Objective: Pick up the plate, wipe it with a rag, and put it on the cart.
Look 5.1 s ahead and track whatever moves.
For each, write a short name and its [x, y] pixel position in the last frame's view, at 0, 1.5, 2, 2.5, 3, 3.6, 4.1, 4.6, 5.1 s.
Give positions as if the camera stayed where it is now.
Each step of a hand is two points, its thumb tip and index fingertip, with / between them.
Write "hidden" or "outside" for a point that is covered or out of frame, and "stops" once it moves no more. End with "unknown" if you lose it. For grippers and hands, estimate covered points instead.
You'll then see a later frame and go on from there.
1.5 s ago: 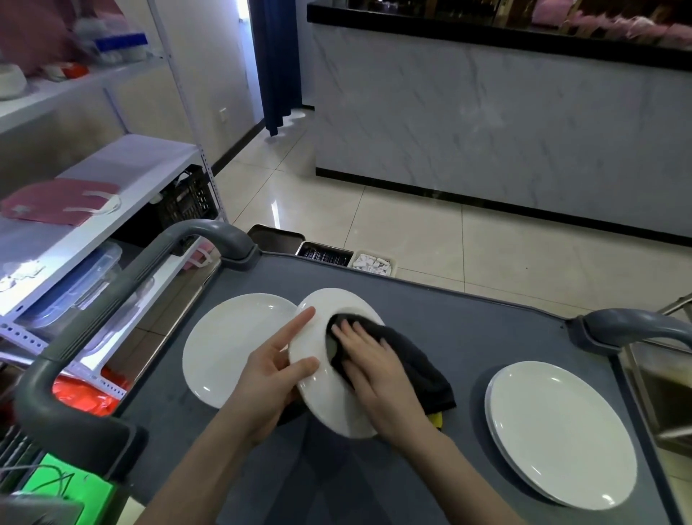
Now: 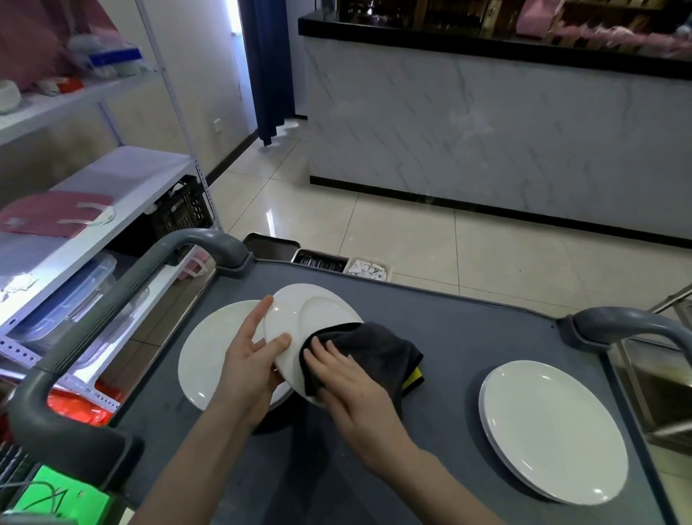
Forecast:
white round plate: [316, 344] [429, 355] [497, 392] [535, 429] [540, 430] [545, 431] [557, 426] stops
white round plate: [238, 357] [238, 357] [238, 357] [238, 357] [238, 357] [238, 357] [238, 357] [238, 357] [258, 360]
black and yellow rag: [365, 362] [386, 384] stops
left hand: [287, 337]/[277, 296] [381, 319]/[385, 301] [438, 348]/[448, 336] [487, 380]/[495, 368] [488, 390]/[496, 373] [487, 389]/[493, 374] [349, 333]/[356, 325] [202, 363]/[203, 337] [189, 371]/[192, 336]
right hand: [320, 385]/[304, 346] [493, 366]/[486, 361] [574, 412]/[580, 391] [624, 455]/[622, 442] [629, 455]/[638, 434] [621, 454]/[637, 429] [424, 364]/[419, 344] [299, 355]/[301, 333] [295, 363]/[293, 337]

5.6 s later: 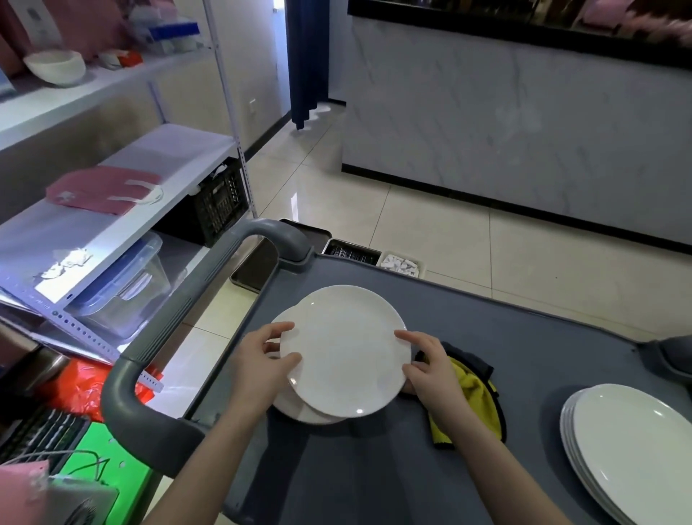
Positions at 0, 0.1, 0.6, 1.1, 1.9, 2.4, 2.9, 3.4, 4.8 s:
white round plate: [345, 351] [355, 353] [405, 356] [374, 365] [401, 366] [456, 353] [461, 366] [430, 371] [462, 415]
black and yellow rag: [468, 397] [468, 397] [468, 397] [466, 404] [536, 407] [584, 393] [544, 410] [518, 418] [517, 355]
left hand: [295, 357]/[294, 325] [306, 356]/[305, 327] [365, 354]/[380, 337] [335, 361]/[348, 342] [357, 351]/[371, 333] [415, 338]/[427, 316] [430, 329]/[433, 301] [391, 335]/[396, 311] [436, 351]/[448, 330]
right hand: [407, 371]/[394, 337] [416, 376]/[408, 336] [475, 384]/[471, 344] [453, 367]/[447, 346] [546, 343]/[547, 357] [637, 328]/[610, 334] [495, 461]/[458, 403] [501, 489]/[465, 429] [466, 393]/[452, 336]

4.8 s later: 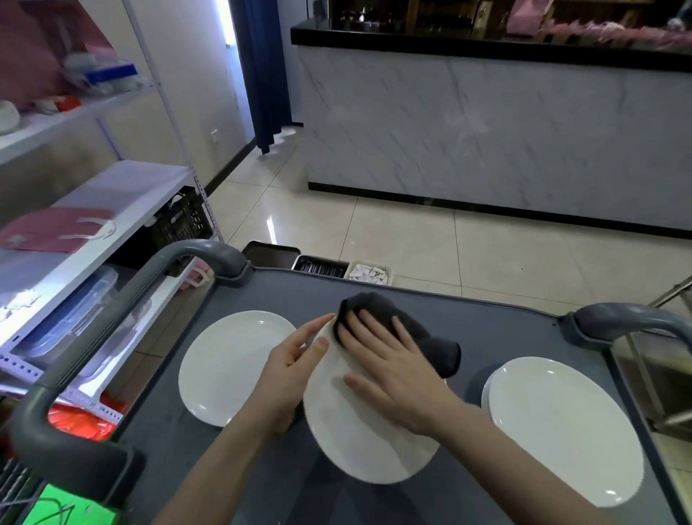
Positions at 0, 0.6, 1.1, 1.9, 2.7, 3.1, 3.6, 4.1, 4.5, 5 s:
white round plate: [373, 401] [339, 390] [354, 406] [325, 381] [343, 385] [341, 371] [351, 391] [342, 380] [355, 389] [352, 398]
black and yellow rag: [398, 333] [364, 370] [376, 378] [377, 365] [376, 395] [379, 407] [381, 393] [413, 401] [405, 401] [408, 408]
left hand: [325, 339]/[338, 318] [290, 331]/[295, 312] [307, 339]/[322, 321] [271, 333]/[273, 316] [299, 334]/[311, 320] [294, 323]/[306, 308] [311, 340]/[322, 323] [296, 342]/[302, 319] [338, 345]/[357, 327] [339, 351]/[355, 340]
right hand: [346, 373]/[339, 323] [354, 482]/[334, 432] [317, 433]/[291, 395] [368, 405]/[355, 363] [349, 369]/[348, 323] [336, 438]/[318, 394] [348, 358]/[349, 313] [402, 372]/[402, 332] [409, 349]/[399, 331] [406, 358]/[396, 345]

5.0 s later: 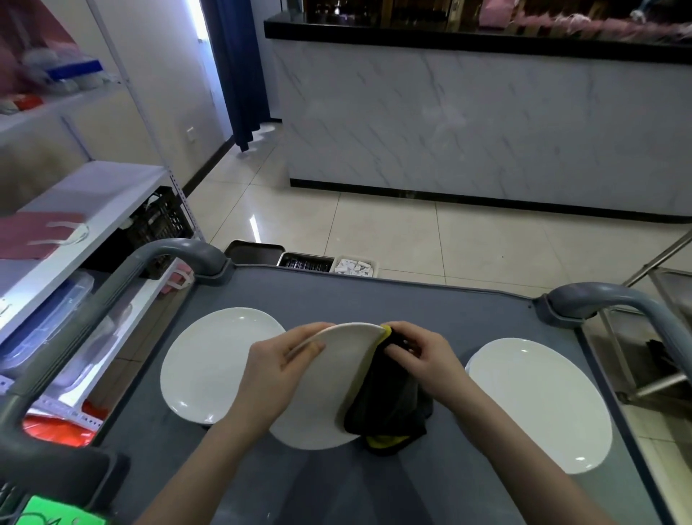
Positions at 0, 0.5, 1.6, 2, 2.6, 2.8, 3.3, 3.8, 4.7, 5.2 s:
white round plate: [334, 385] [337, 386] [342, 369] [345, 361] [346, 360] [344, 373] [345, 365] [337, 371] [340, 374] [342, 367]
left hand: [320, 340]/[334, 329] [328, 363]/[330, 354] [321, 347]/[323, 337] [309, 333]/[314, 332] [300, 348]/[301, 340] [321, 347]/[326, 348] [297, 350]/[304, 347] [306, 358]/[310, 350] [320, 343]/[324, 347] [301, 350]/[303, 354]
right hand: [386, 345]/[376, 332] [386, 346]/[372, 334] [391, 345]/[375, 329] [401, 342]/[384, 324] [409, 344]/[395, 324] [388, 344]/[368, 327] [405, 346]/[390, 327] [396, 351]/[379, 332] [388, 348]/[372, 330] [401, 348]/[385, 329]

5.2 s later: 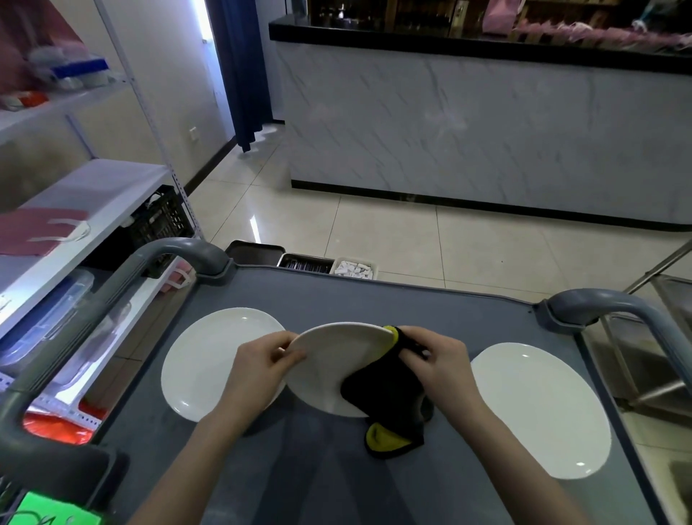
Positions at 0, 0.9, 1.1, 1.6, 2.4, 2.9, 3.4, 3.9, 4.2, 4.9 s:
white round plate: [344, 369] [344, 375] [338, 381] [343, 378] [346, 375] [333, 376] [322, 357] [304, 353] [311, 364] [304, 377]
black and yellow rag: [388, 390] [390, 391] [385, 394] [386, 395] [383, 394] [377, 399] [366, 366] [364, 361] [354, 370] [340, 367]
left hand: [303, 351]/[306, 355] [335, 346]/[336, 346] [337, 348]/[341, 342] [345, 347]/[349, 345] [316, 329]/[315, 327] [313, 361]/[314, 339] [310, 364]/[293, 299] [276, 358]/[261, 300] [293, 366]/[279, 302] [298, 375]/[285, 304]
right hand: [403, 350]/[387, 332] [391, 350]/[372, 332] [389, 355]/[371, 335] [381, 354]/[361, 337] [392, 358]/[375, 336] [381, 412]/[359, 383] [350, 390]/[319, 360] [354, 358]/[340, 321] [311, 368]/[296, 334] [309, 340]/[296, 306]

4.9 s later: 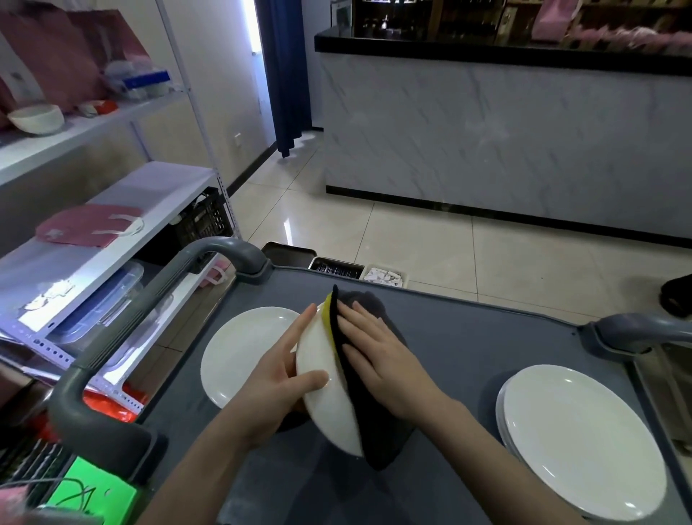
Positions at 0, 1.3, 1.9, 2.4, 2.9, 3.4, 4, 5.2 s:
white round plate: [337, 380] [311, 358] [296, 333] [331, 313] [436, 339] [541, 400] [582, 435] [579, 435]
black and yellow rag: [371, 373] [385, 392] [380, 403] stops
left hand: [331, 378]/[322, 307] [283, 355]/[273, 305] [262, 322]/[259, 296] [272, 284]/[281, 293] [367, 332]/[377, 310] [472, 371]/[480, 353] [514, 406]/[524, 388] [520, 417]/[513, 397]
right hand: [343, 344]/[332, 310] [384, 374]/[378, 352] [360, 364]/[344, 333] [385, 307]/[374, 298] [498, 349]/[503, 312] [605, 428]/[613, 389] [663, 470]/[657, 426] [647, 475]/[660, 449]

